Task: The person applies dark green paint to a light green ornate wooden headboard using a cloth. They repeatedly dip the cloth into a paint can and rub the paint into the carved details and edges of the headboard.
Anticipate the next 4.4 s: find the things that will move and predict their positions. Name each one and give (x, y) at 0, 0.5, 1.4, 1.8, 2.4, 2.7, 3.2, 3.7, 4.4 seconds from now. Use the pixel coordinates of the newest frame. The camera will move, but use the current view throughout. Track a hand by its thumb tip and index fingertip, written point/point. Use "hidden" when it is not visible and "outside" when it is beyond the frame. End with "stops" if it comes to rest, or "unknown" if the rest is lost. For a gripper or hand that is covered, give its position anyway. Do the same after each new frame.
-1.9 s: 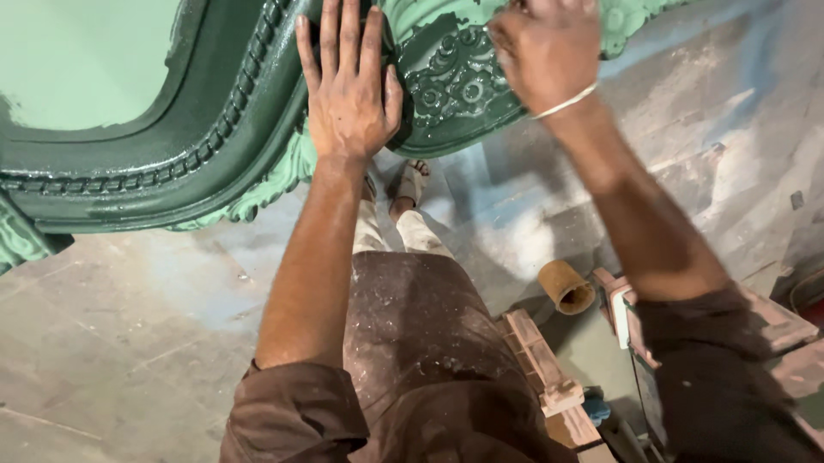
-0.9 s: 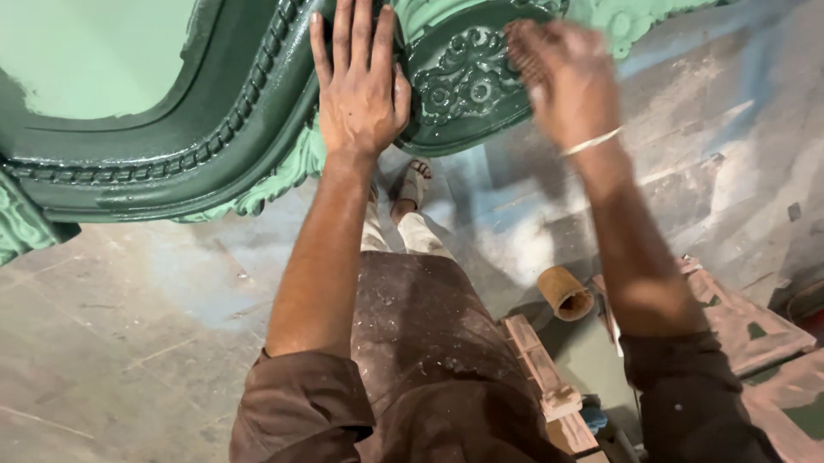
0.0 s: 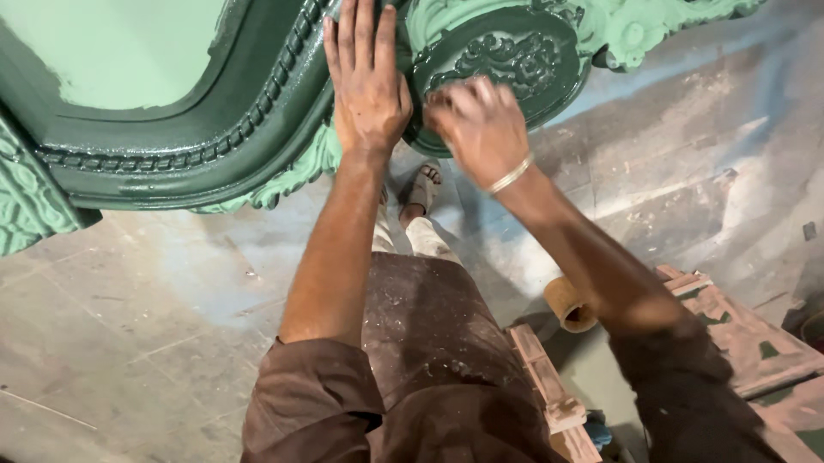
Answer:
brown paint-soaked cloth: (435, 102) (526, 68) (589, 57) (592, 62) (505, 117) (393, 113) (610, 61) (424, 193) (393, 152)
left hand: (393, 70)/(386, 3) (397, 71)/(387, 2) (404, 66)/(393, 5) (401, 66)/(391, 7) (368, 74)/(358, 9) (330, 104)/(313, 51) (345, 119)/(321, 65) (319, 179)/(289, 136) (261, 188)/(236, 146)
right hand: (453, 122)/(438, 100) (535, 91)/(528, 57) (595, 99)/(591, 53) (591, 90)/(595, 62) (508, 155)/(493, 122) (407, 145)/(383, 110) (607, 109)/(597, 68) (437, 165)/(433, 153) (398, 101)/(367, 88)

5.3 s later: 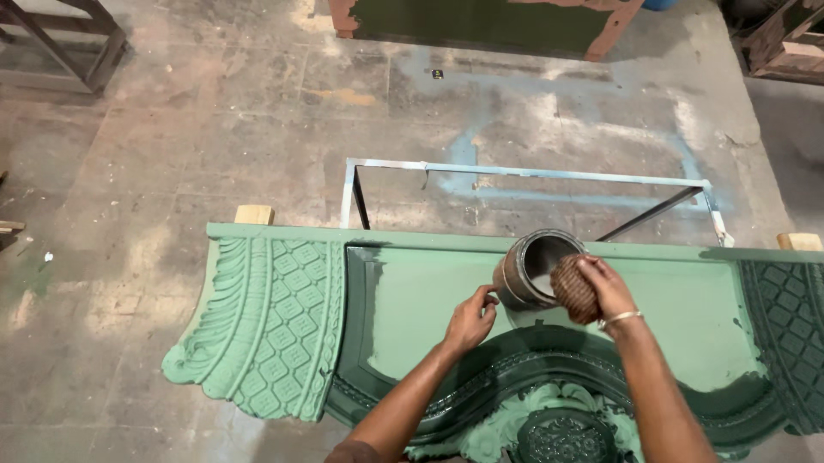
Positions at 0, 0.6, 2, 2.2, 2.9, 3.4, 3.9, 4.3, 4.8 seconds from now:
brown paint-soaked cloth: (574, 288) (540, 274) (562, 265) (562, 268) (559, 262) (556, 251) (549, 260) (544, 261) (550, 264)
left hand: (491, 306)/(493, 288) (508, 273)/(500, 252) (515, 258)/(504, 235) (483, 194)/(483, 166) (451, 115)/(465, 109) outside (470, 139)/(428, 39) (442, 150)/(464, 62) (472, 327)/(527, 309)
right hand: (582, 265)/(574, 261) (542, 271)/(543, 271) (555, 244)/(546, 250) (555, 243)/(549, 247) (544, 243)/(541, 245) (540, 231)/(542, 231) (531, 236)/(527, 235) (531, 243)/(527, 242) (534, 247)/(527, 242)

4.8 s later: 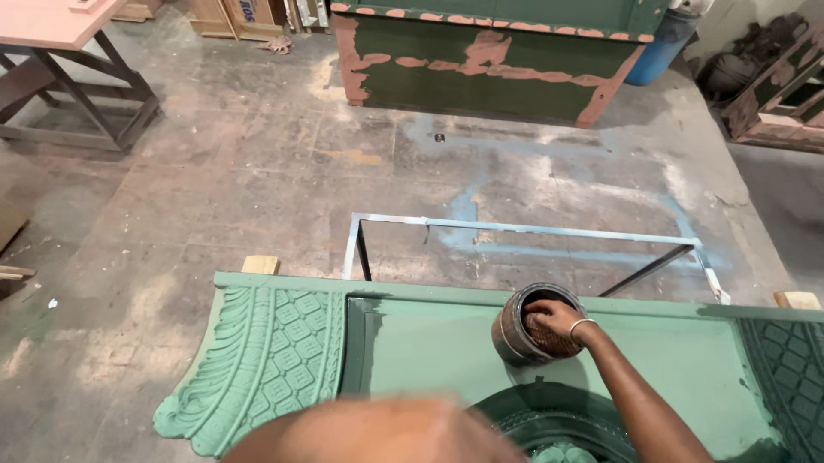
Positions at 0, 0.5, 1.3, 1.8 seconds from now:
left hand: (454, 462)/(515, 440) (509, 357)/(501, 342) (531, 289)/(519, 271) (527, 297)/(517, 279)
right hand: (532, 316)/(524, 309) (536, 328)/(539, 323) (532, 319)/(533, 320) (543, 324)/(545, 324)

